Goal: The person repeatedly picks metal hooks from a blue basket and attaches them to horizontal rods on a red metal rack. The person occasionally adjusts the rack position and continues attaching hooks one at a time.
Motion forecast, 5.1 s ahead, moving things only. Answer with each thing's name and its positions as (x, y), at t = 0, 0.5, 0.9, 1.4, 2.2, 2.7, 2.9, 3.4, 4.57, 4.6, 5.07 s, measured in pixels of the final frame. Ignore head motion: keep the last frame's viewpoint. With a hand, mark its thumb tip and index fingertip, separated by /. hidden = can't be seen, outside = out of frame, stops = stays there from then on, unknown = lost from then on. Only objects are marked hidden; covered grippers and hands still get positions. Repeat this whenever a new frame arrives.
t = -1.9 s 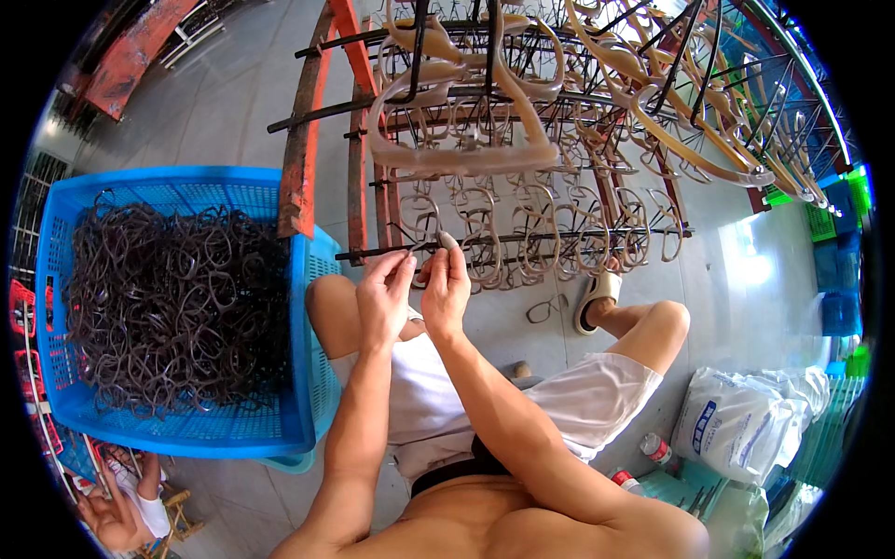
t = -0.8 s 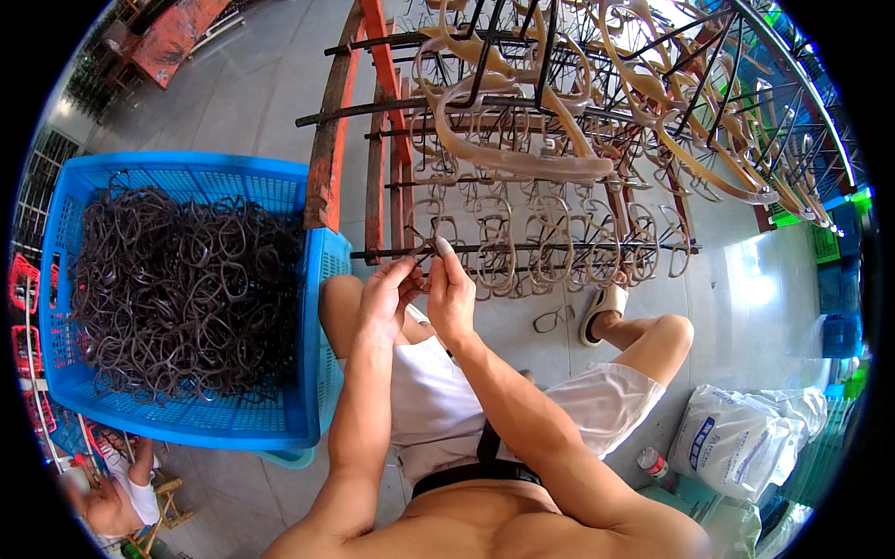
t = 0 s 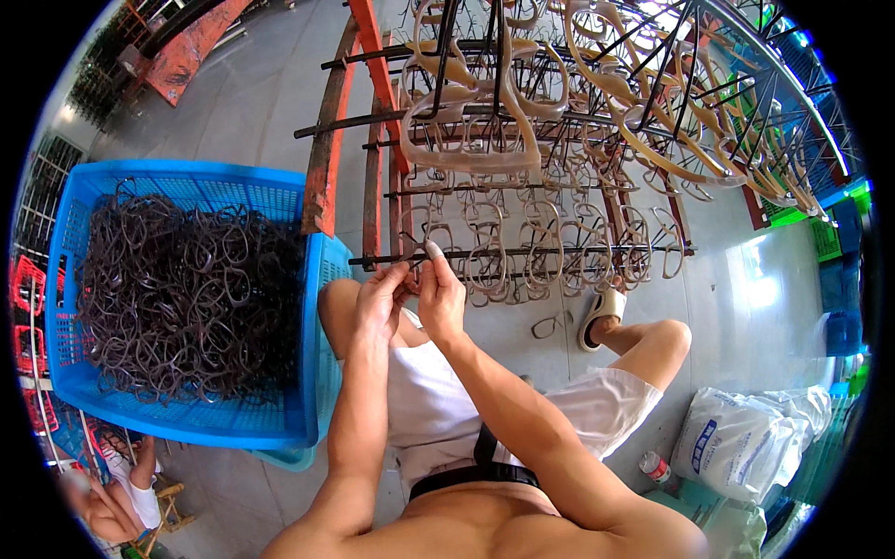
red metal rack: (520, 157) (520, 157) (520, 157) (520, 157) (520, 157) (568, 59) (553, 74) (524, 122) (553, 88) (550, 92) (563, 133)
brown eyeglass frame: hidden hidden hidden hidden hidden hidden hidden hidden (536, 286) (536, 286) (526, 337)
left hand: (400, 264)/(405, 265) (404, 224)/(409, 231) (399, 244)/(406, 250) (402, 265)/(402, 265) (241, 226)/(231, 216) (310, 140)/(309, 135) (330, 174)/(311, 165) (321, 217)/(309, 174) (531, 302)/(523, 279) (534, 302)/(526, 278) (551, 339)/(550, 331)
right hand: (428, 263)/(431, 242) (434, 266)/(441, 244) (429, 264)/(431, 249) (428, 267)/(432, 254) (779, 215)/(792, 204) (747, 195)/(745, 190) (752, 213)/(752, 211) (751, 216)/(752, 210) (638, 163)/(632, 154) (634, 169)/(628, 159) (582, 134)/(567, 135)

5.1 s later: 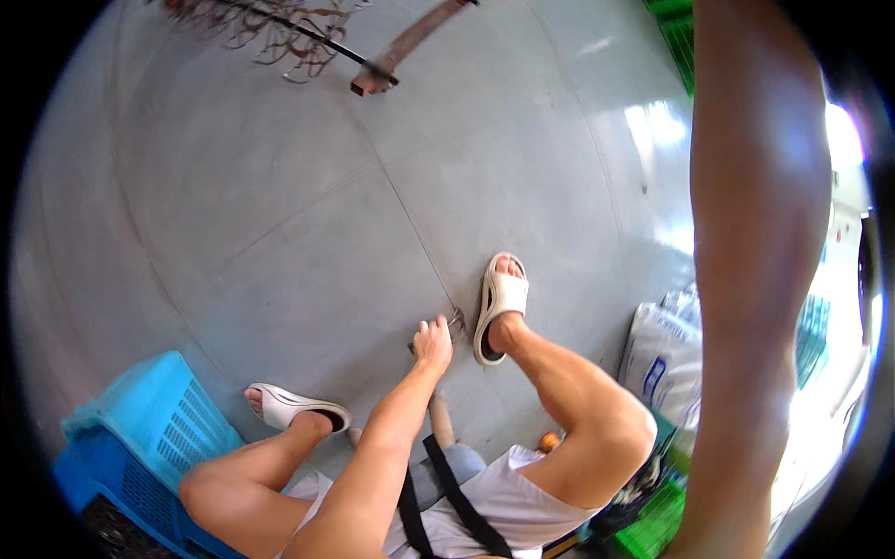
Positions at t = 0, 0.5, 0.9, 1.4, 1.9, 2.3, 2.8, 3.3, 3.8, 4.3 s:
red metal rack: (378, 63) hidden hidden hidden hidden hidden hidden outside outside outside
brown eyeglass frame: (456, 324) (232, 521) hidden hidden hidden hidden hidden hidden hidden hidden
brown eyeglass frame: (417, 345) (228, 491) hidden hidden hidden hidden hidden hidden hidden hidden
left hand: (450, 337)/(445, 326) (271, 515)/(225, 504) (157, 536)/(138, 547) (643, 475)/(573, 399) outside/(229, 541) unknown

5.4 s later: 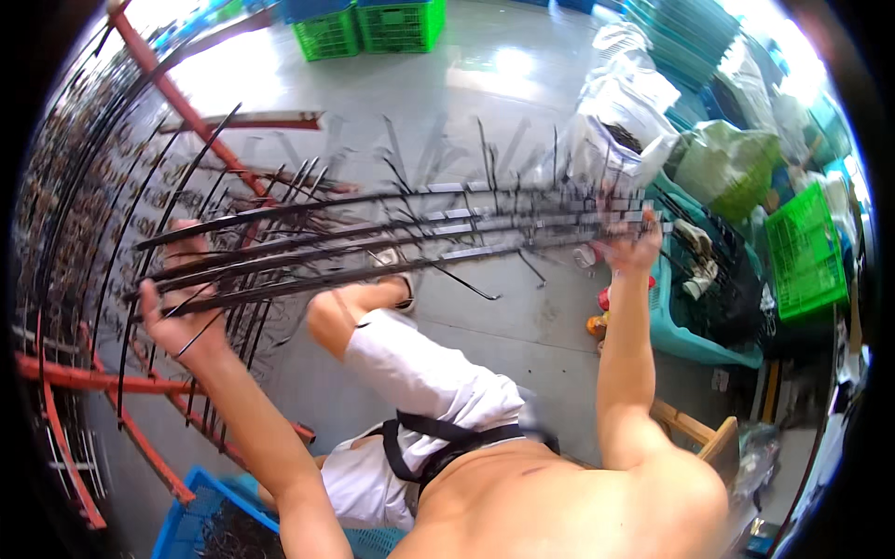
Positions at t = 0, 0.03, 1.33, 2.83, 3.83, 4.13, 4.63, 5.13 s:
bundle of black pronged rods: (406, 238) (417, 242) (488, 266) hidden (465, 229) stops
bundle of black pronged rods: (245, 342) (245, 342) (245, 342) (250, 300) (305, 331) (290, 321) (280, 322) (280, 322)
dark red pronged rod: hidden hidden hidden (227, 293) (227, 293) (227, 293) (227, 293) (277, 314)
left hand: (147, 287)/(179, 232) (170, 261)/(209, 212) (452, 206)/(443, 216) (217, 431)/(213, 415) (263, 426)/(265, 419) (264, 424)/(268, 417) (240, 443)/(249, 437) (216, 437)/(218, 429)
right hand: (644, 208)/(625, 196) (651, 228)/(636, 217) (580, 372)/(574, 369) (325, 172)/(315, 176) (359, 230)/(352, 235) (329, 227)/(324, 231) (286, 179)/(280, 193) (345, 196)/(336, 203)

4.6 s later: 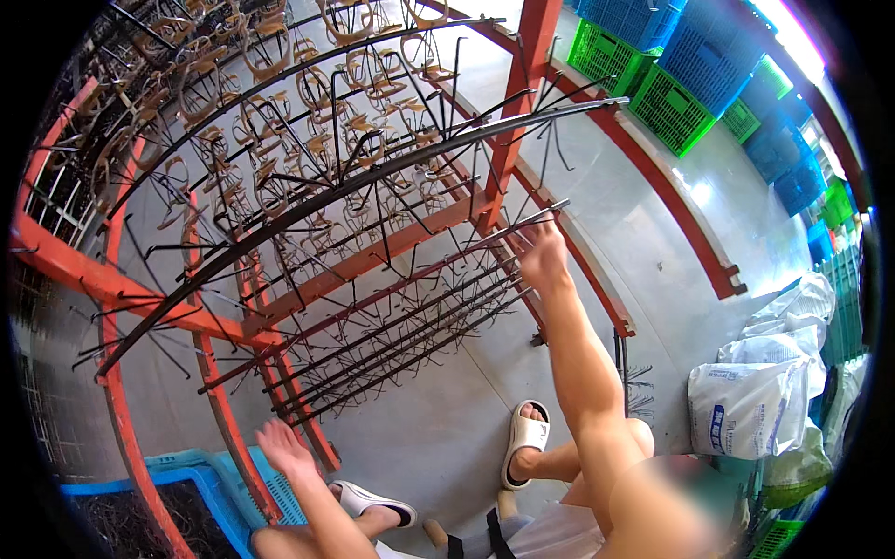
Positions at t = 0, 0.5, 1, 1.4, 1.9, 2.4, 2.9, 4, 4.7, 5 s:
dark red pronged rod: (385, 293) (443, 391) (414, 405) (406, 393) (428, 394) (420, 402) (432, 399) stops
left hand: (255, 434)/(267, 424) (240, 445)/(250, 440) (285, 458)/(292, 453) (293, 452)/(296, 451) (310, 458)/(313, 461) (311, 483)/(311, 476) (262, 545)/(260, 545) outside outside (173, 516)/(150, 515)
right hand: (547, 214)/(525, 219) (601, 305)/(594, 309) (630, 359)/(617, 361) unknown

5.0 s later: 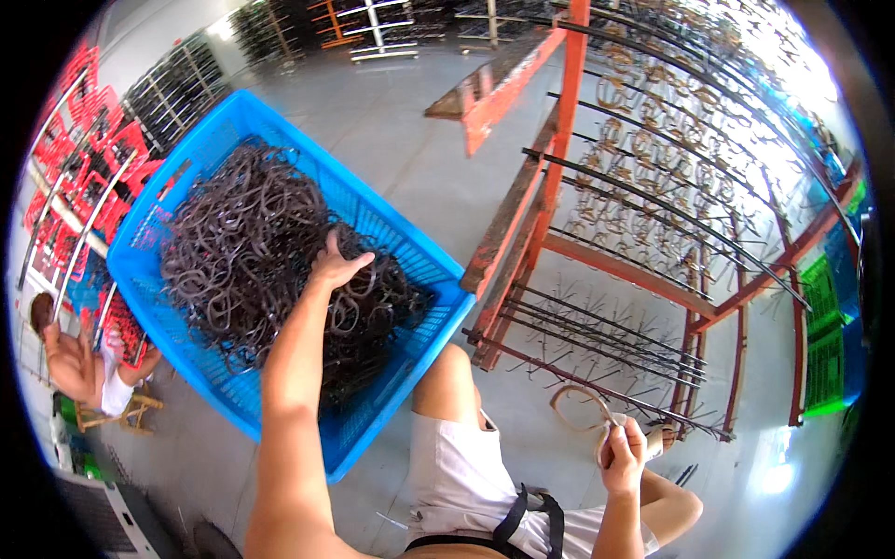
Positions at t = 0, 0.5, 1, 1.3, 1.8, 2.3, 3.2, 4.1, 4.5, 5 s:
brown eyeglass frame: (593, 419) (751, 446) (712, 419) (712, 418) (708, 414) (716, 417) (726, 425) stops
bunch of brown eyeglass frames: (350, 254) (349, 274) (353, 282) (330, 318) (366, 335) (356, 345) (361, 344) (574, 451) (607, 470) (612, 459)
brown eyeglass frame: hidden hidden hidden hidden hidden hidden hidden (688, 486) (708, 423) (702, 414)
left hand: (366, 258)/(329, 235) (344, 277)/(327, 264) (346, 296)/(332, 293) (330, 292)/(325, 302) (375, 340)/(370, 336) (345, 331)/(348, 321) (356, 374)/(358, 355) (548, 434)/(565, 439) (588, 476)/(595, 471) (593, 467)/(601, 458)
right hand: (620, 427)/(609, 426) (757, 461)/(755, 457) (727, 435)/(727, 426) (728, 432)/(727, 423) (719, 428)/(720, 420) (727, 427)/(726, 420) (413, 331)/(415, 311) (695, 497)/(696, 490) (704, 436)/(709, 428) (702, 431)/(702, 420)

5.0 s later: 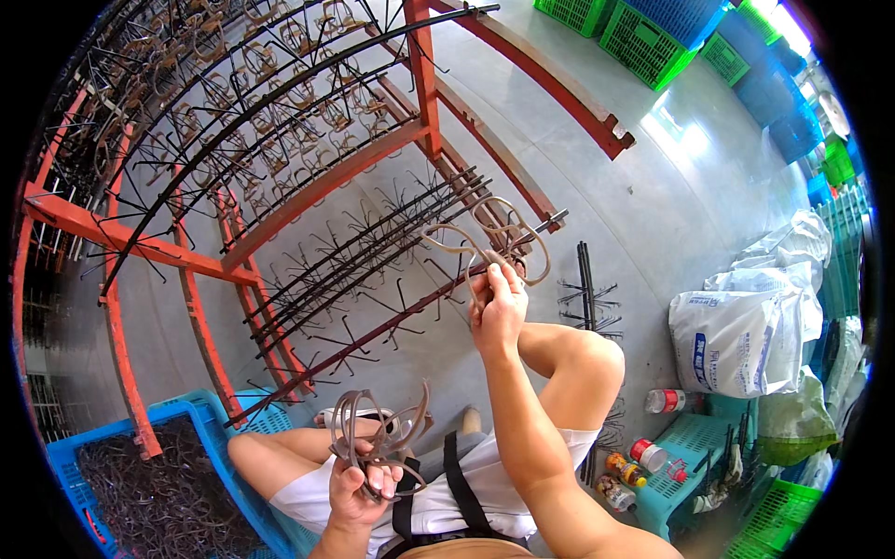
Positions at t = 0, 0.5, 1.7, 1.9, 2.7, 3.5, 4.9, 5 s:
bunch of brown eyeglass frames: (378, 436) (381, 442) (353, 445) (355, 448) (368, 463) (371, 445) (336, 441) (328, 441)
brown eyeglass frame: hidden hidden hidden hidden (418, 391) (405, 301) (405, 297) (396, 303)
left hand: (352, 473)/(365, 447) (356, 479)/(371, 454) (333, 471)/(345, 445) (319, 469)/(340, 446) (355, 489)/(360, 469) (374, 476)/(364, 464) (330, 471)/(329, 448) (328, 471)/(326, 447)
right hand: (495, 268)/(486, 255) (478, 280)/(469, 266) (489, 290)/(509, 264) (408, 418)/(416, 352) (441, 381)/(439, 370) (430, 302)/(423, 303) (427, 304)/(426, 289) (424, 312)/(434, 289)

